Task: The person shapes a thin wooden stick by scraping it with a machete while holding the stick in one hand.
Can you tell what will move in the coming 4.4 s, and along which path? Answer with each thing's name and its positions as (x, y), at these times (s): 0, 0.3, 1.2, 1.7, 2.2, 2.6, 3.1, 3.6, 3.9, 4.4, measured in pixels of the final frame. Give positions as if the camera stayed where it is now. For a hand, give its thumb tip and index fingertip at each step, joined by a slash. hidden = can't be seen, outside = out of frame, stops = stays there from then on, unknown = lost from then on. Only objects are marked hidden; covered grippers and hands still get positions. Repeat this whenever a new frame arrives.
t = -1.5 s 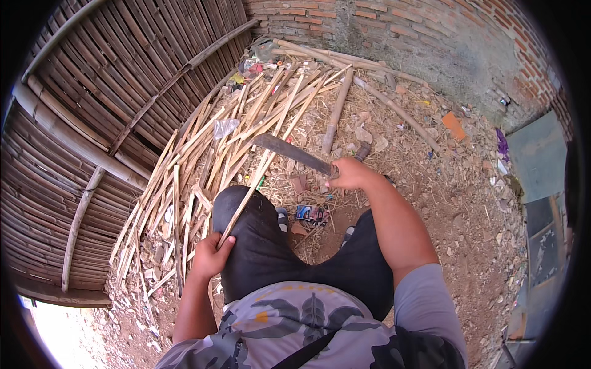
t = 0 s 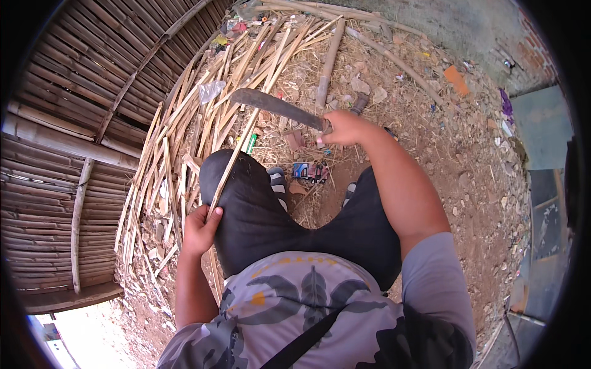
machete with a dark blade: (282, 108) (281, 106) (297, 95) (299, 98) (296, 100) (286, 111) stops
right hand: (320, 144)/(325, 130) (322, 140)/(325, 126) (327, 129)/(333, 116) (329, 130)/(334, 117) (329, 133)/(335, 120) (325, 137)/(330, 125) (327, 136)/(334, 125) (323, 140)/(330, 126) stops

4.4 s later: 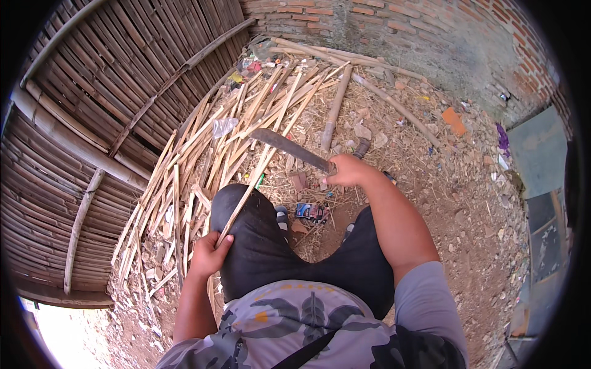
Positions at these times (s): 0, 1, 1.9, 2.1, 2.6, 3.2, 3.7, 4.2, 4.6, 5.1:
machete with a dark blade: (295, 149) (294, 149) (294, 149) (293, 149) (293, 149) (299, 138) (298, 141) (299, 147) (309, 138) (315, 130)
right hand: (325, 183)/(329, 172) (323, 184)/(329, 173) (320, 185)/(330, 173) (321, 184)/(329, 173) (322, 185)/(329, 174) (329, 173)/(337, 163) (330, 173)/(334, 159) (331, 178)/(335, 165) (335, 172)/(338, 159) (336, 168)/(342, 156)

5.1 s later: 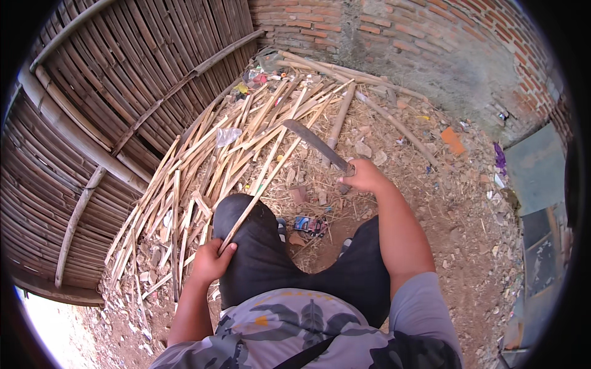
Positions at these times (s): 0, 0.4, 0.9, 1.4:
machete with a dark blade: (319, 146) (294, 176) (289, 185) (301, 164)
right hand: (338, 183)/(344, 172) (328, 199)/(331, 186) (326, 204)/(326, 191) (329, 196)/(334, 184)

